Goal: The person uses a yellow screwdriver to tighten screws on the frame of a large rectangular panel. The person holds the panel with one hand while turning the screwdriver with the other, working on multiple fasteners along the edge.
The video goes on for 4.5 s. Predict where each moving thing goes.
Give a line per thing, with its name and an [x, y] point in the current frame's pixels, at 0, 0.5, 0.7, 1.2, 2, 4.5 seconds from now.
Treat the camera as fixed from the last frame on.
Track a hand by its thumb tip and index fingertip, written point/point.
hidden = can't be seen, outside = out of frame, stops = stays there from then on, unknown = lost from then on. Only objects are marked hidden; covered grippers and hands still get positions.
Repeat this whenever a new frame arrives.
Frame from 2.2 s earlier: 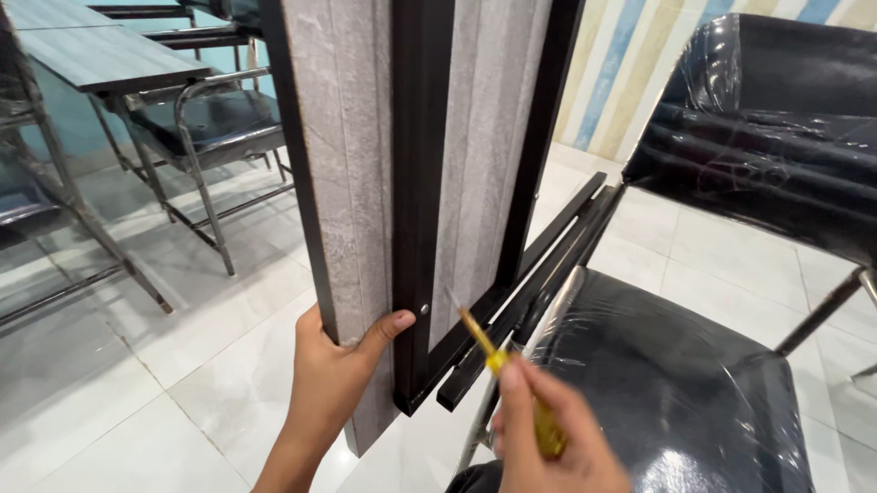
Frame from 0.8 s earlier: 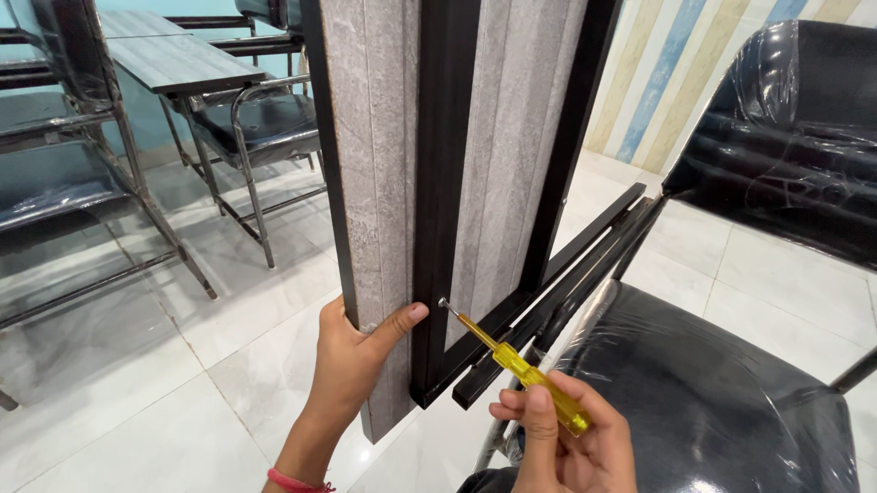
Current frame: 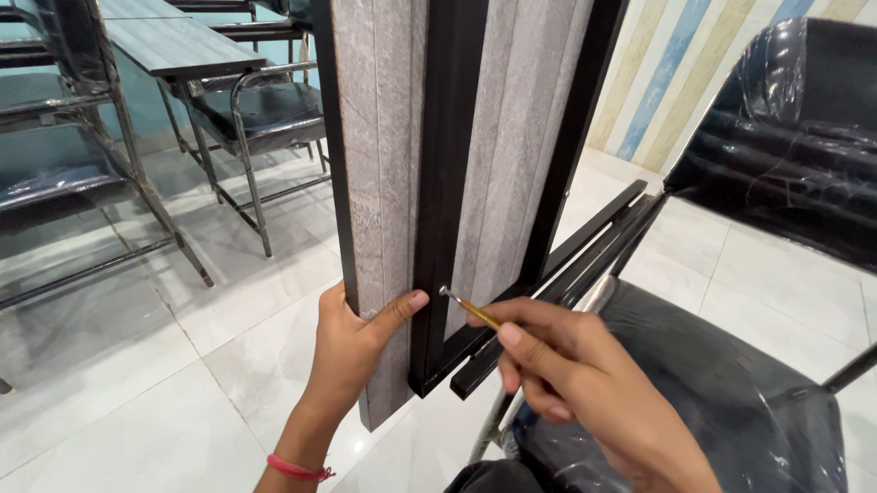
yellow screwdriver: [504, 330] [485, 319] [475, 315] [468, 320] [461, 317] [451, 276]
right hand: [505, 329]/[483, 327] [492, 319]/[483, 366] [477, 320]/[488, 346] [467, 330]/[489, 364] [464, 323]/[494, 377] [478, 273]/[511, 335]

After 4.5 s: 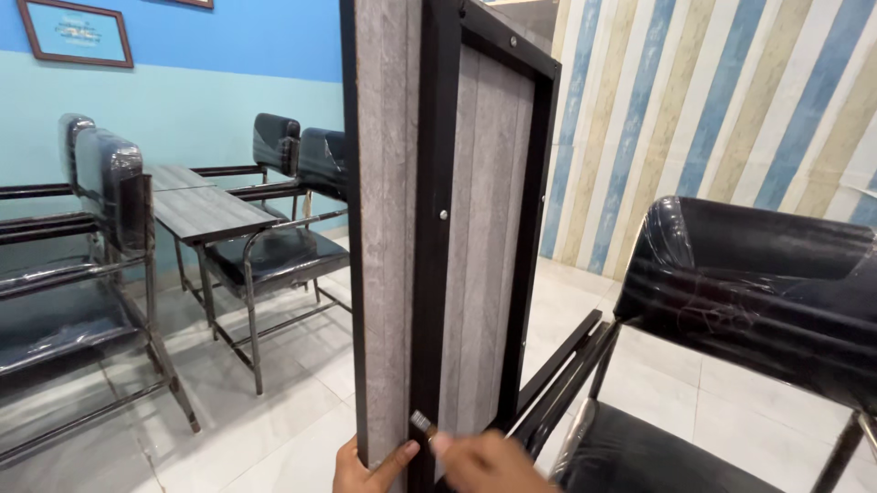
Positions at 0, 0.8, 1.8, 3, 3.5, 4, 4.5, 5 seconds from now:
yellow screwdriver: [433, 433] [518, 250] [516, 259] [556, 242] [560, 246] [582, 242] [585, 234] [548, 238]
left hand: [412, 447]/[402, 426] [464, 253]/[456, 227] [455, 255]/[444, 234] [528, 267]/[534, 200] [580, 274]/[596, 258] [559, 247]/[580, 229] [555, 256]/[586, 221] [558, 254]/[560, 225]
right hand: [451, 430]/[477, 477] [498, 260]/[503, 245] [503, 269]/[503, 248] [523, 206]/[531, 164] [508, 206]/[548, 160] [557, 212]/[561, 191] [575, 240]/[607, 225] [571, 248]/[597, 232]

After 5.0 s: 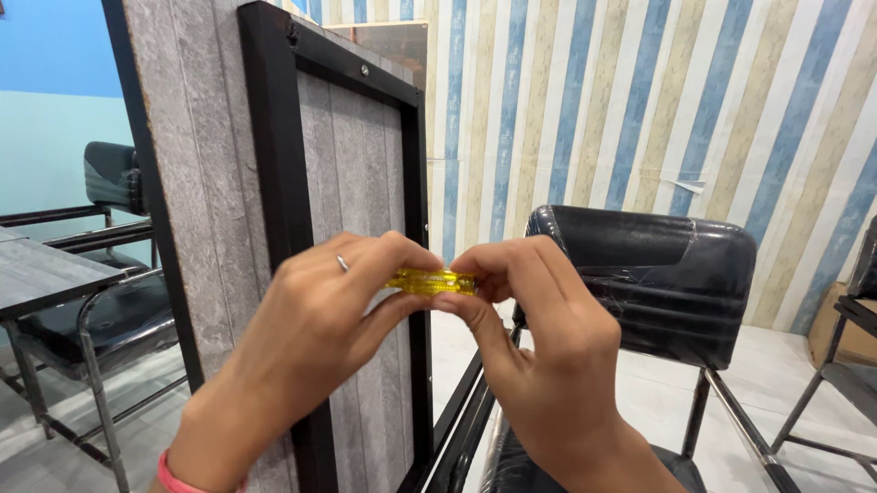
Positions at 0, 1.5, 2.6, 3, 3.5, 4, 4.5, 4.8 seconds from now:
yellow screwdriver: [415, 281] [392, 292] [403, 298] [406, 305] [404, 317] [422, 304] [437, 212] [469, 221]
left hand: [429, 297]/[427, 264] [426, 310]/[422, 267] [430, 321]/[440, 280] [422, 318]/[436, 281] [412, 336]/[422, 302] [412, 324]/[416, 278] [422, 216]/[412, 193] [432, 216]/[441, 191]
right hand: [442, 290]/[466, 269] [423, 320]/[454, 278] [441, 319]/[459, 293] [444, 325]/[455, 302] [450, 316]/[447, 308] [486, 327]/[489, 308] [448, 254]/[467, 197] [483, 253]/[493, 210]

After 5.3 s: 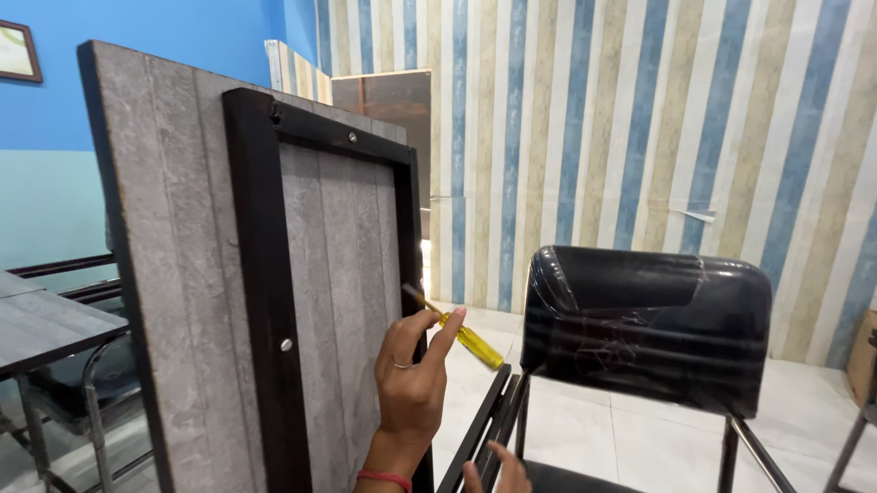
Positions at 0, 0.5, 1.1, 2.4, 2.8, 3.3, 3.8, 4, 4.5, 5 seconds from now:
yellow screwdriver: [456, 330] [444, 324] [454, 323] [464, 292] [466, 296] [466, 297] [468, 296] [467, 295] [471, 291] [471, 304]
left hand: [434, 342]/[457, 308] [441, 326]/[445, 298] [450, 325]/[445, 300] [420, 324]/[403, 282] [421, 326]/[405, 283] [421, 326]/[406, 282] [422, 326]/[408, 283] [422, 325]/[408, 282] [462, 324]/[461, 284] [507, 324]/[516, 313]
right hand: [468, 459]/[493, 441] [468, 393]/[494, 374] [455, 331]/[458, 310] [476, 304]/[457, 277] [477, 308]/[460, 281] [477, 311]/[461, 282] [477, 309]/[463, 283] [476, 308]/[461, 281] [472, 286]/[493, 245] [549, 301]/[534, 263]

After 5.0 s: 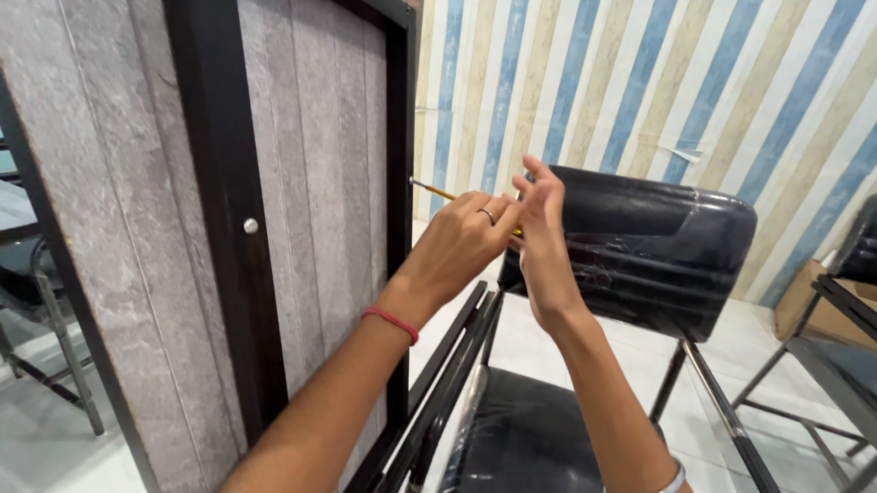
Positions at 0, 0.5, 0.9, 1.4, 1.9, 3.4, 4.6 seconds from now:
yellow screwdriver: [459, 201] [456, 196] [454, 210] [454, 205] [451, 202] outside outside
left hand: [495, 225]/[505, 214] [486, 216]/[493, 218] [485, 231]/[490, 238] [498, 227]/[497, 228] [490, 220]/[497, 223] outside outside
right hand: [548, 193]/[530, 163] [712, 454]/[622, 398] [666, 475]/[577, 409] [483, 473]/[504, 438] [477, 480]/[486, 455] outside outside

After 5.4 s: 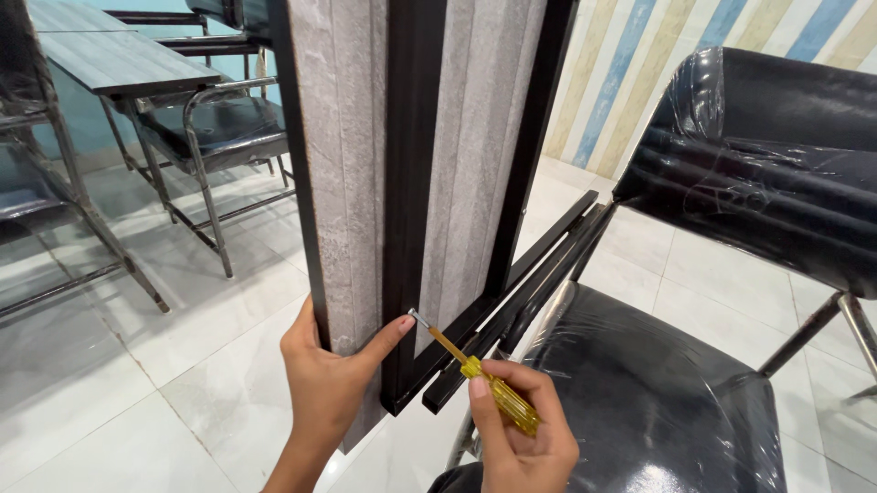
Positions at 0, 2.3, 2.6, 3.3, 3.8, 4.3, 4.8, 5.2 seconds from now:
yellow screwdriver: [476, 373] hidden [588, 89] outside outside outside outside outside
left hand: [406, 321]/[371, 289] outside outside outside outside outside outside outside

